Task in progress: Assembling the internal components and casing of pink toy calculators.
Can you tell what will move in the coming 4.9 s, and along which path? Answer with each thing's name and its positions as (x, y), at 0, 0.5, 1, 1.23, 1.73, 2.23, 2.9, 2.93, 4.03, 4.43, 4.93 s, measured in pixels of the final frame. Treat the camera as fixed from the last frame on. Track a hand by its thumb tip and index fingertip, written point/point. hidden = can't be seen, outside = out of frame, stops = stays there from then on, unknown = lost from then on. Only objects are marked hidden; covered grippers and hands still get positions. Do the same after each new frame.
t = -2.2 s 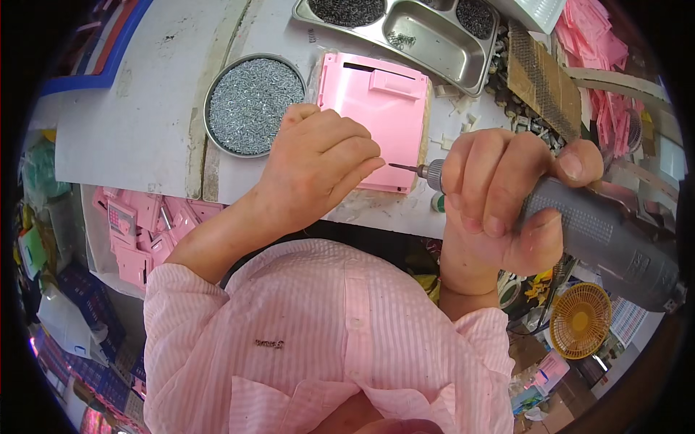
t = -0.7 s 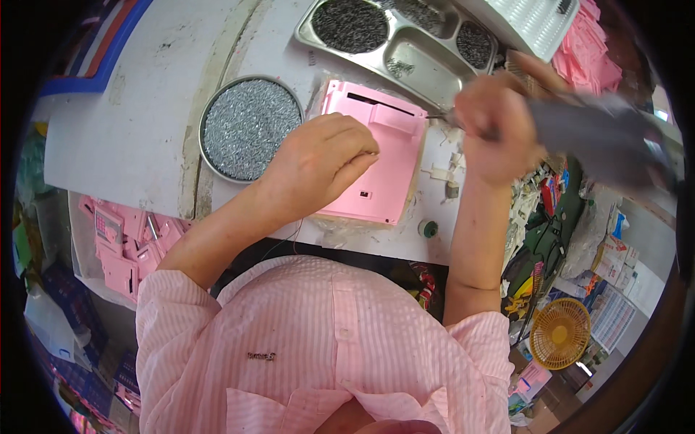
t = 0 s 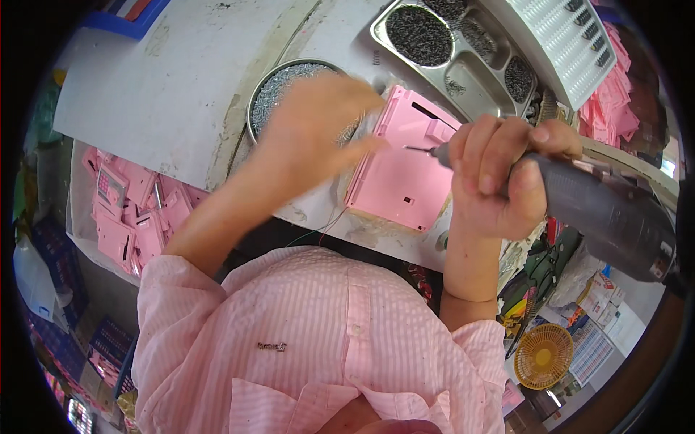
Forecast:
gray electric screwdriver: (581, 204) (585, 177) (576, 167) (577, 164) (565, 114) (535, 118) (561, 204) (561, 201) (558, 224) (503, 242) (604, 242)
left hand: (373, 131)/(370, 119) (321, 94)/(304, 92) (328, 116)/(324, 108) (344, 133)/(341, 125) (359, 166)/(358, 159) (362, 163)/(364, 153) (372, 163)/(370, 157) (372, 162)/(369, 156) (366, 176)/(367, 169) (346, 225)/(335, 217) (434, 135)/(433, 115)
right hand: (530, 172)/(541, 125) (520, 137)/(537, 95) (516, 128)/(534, 84) (521, 122)/(539, 81) (484, 59)/(502, 42) (423, 67)/(441, 54) (475, 190)/(497, 132) (471, 186)/(493, 130) (456, 216)/(479, 161) (384, 233)/(404, 205) (582, 315)/(609, 250)

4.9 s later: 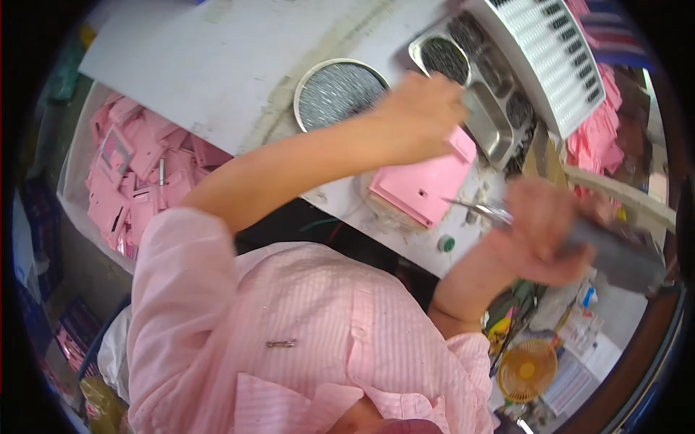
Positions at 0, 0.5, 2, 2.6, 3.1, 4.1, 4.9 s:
gray electric screwdriver: (586, 241) (592, 268) (600, 147) stops
closed pink toy calculator: (426, 171) (178, 108) hidden hidden hidden hidden hidden
open pink calculator casing with circuit board: hidden hidden (422, 51) (447, 195) (426, 168) stops
left hand: (453, 148)/(453, 132) (142, 126)/(138, 120) outside (428, 196)/(451, 180) (358, 190)/(378, 173) (406, 217)/(415, 205) (407, 217)/(411, 210)
right hand: (580, 261)/(592, 212) (586, 306)/(598, 279) (490, 159)/(464, 141) (472, 212)/(474, 209) (438, 208)/(460, 191) (410, 235)/(427, 229) (420, 230)/(430, 222)

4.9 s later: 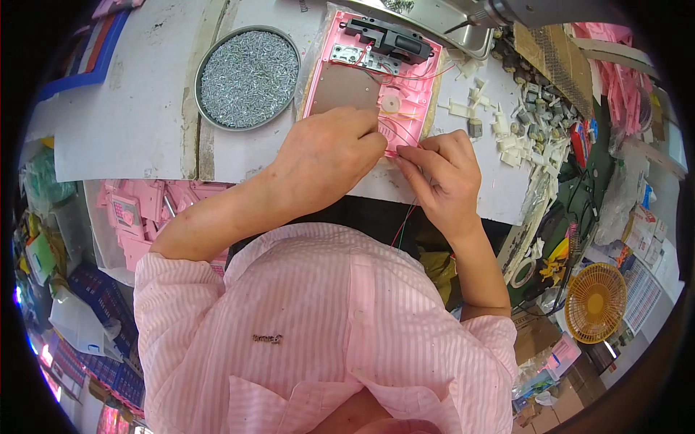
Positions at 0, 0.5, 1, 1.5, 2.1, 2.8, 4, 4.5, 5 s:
small round speaker: hidden hidden hidden hidden hidden hidden (454, 117) (398, 137) (397, 132)
left hand: (372, 156)/(373, 146) (367, 159)/(377, 147) (369, 171)/(388, 151) (375, 175)/(394, 160) (304, 142)/(293, 143) (308, 153)/(333, 134) (325, 159)/(344, 146) stops
right hand: (400, 164)/(405, 151) (399, 162)/(403, 148) (393, 216)/(377, 200) (397, 209)/(405, 159) (354, 161)/(349, 134) (462, 110)/(468, 93) (477, 107)/(480, 91) (400, 148)/(415, 141) (400, 142)/(410, 135)

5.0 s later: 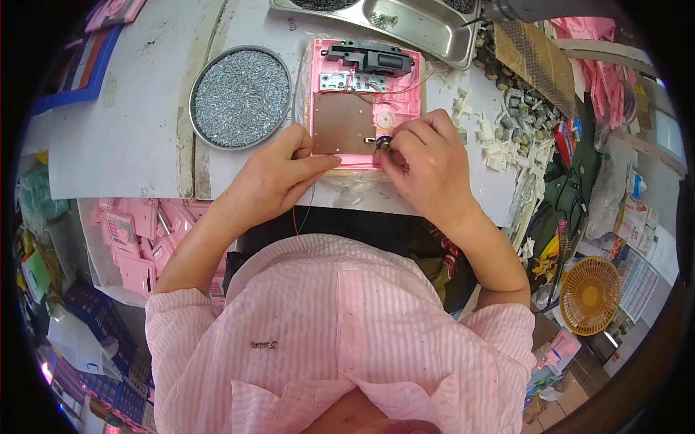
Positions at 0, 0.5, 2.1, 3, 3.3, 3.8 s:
small round speaker: (384, 145) (379, 168) stops
white plastic latch: hidden hidden (519, 166) (423, 178) (424, 185) (462, 160)
small metal coil spring: hidden hidden hidden (398, 163) (412, 156) (438, 144)
left hand: (319, 174)/(335, 161) (303, 185)/(322, 173) (424, 26)/(428, 24) (388, 151)/(402, 162) (398, 162)/(402, 169) (377, 161)/(381, 150)
right hand: (387, 154)/(396, 148) (473, 112)/(478, 98) (514, 172)/(520, 157) (425, 191)/(430, 170) (431, 196)/(439, 168) (458, 171)/(471, 151)

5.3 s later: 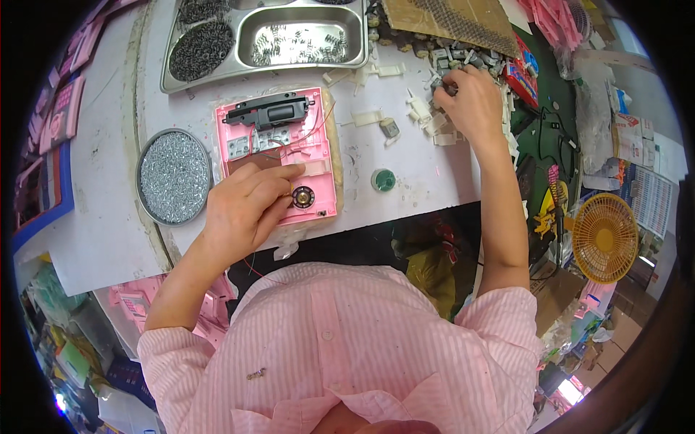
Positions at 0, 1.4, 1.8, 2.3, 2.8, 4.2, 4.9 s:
small silver motor: (450, 89) (427, 162) (392, 176) (367, 196) (347, 204) (393, 161) (314, 138)
left hand: (287, 201)/(291, 185) (455, 29)/(449, 22) (308, 185)/(314, 172) (330, 219)/(326, 189) (330, 220)/(321, 188) (310, 147)/(306, 139) (259, 155)/(250, 148)
right hand: (441, 87)/(448, 81) (424, 175)/(425, 148) (397, 187)/(389, 166) (365, 214)/(364, 172) (344, 219)/(345, 175) (391, 175)/(393, 149) (325, 145)/(323, 128)

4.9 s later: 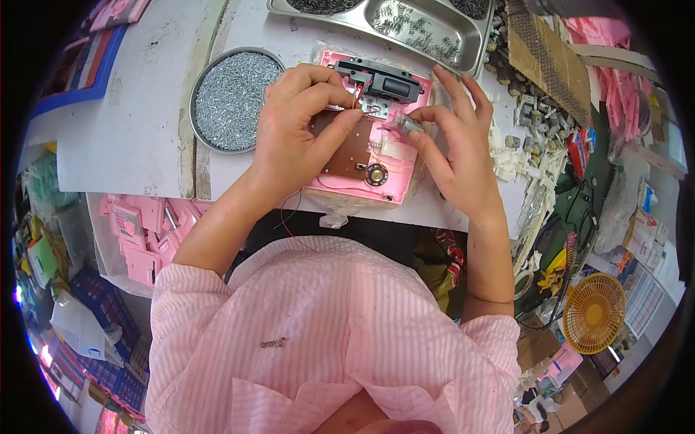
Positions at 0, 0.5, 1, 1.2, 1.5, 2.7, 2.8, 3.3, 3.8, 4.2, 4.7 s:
black-handled soldering iron: (565, 283) (565, 283) (565, 283) (565, 283) (565, 283) (565, 283) (565, 283) (565, 283) (564, 310) (469, 206) (462, 201)
left hand: (352, 117)/(347, 105) (354, 114)/(350, 104) (369, 106)/(362, 98) (360, 113)/(349, 103) (348, 128)/(335, 118) (365, 141)/(382, 115) (368, 140)/(380, 129) (365, 126)/(372, 125) (379, 123)/(380, 116) (390, 126)/(391, 117) (392, 126)/(394, 117)
right hand: (415, 136)/(419, 120) (414, 132)/(419, 116) (381, 123)/(388, 116) (383, 123)/(387, 116) (384, 123)/(390, 113) (400, 159)/(405, 148) (395, 160)/(402, 149) (543, 265)/(549, 263) (560, 318)/(562, 309) (460, 200)/(476, 188) (449, 192)/(462, 179)

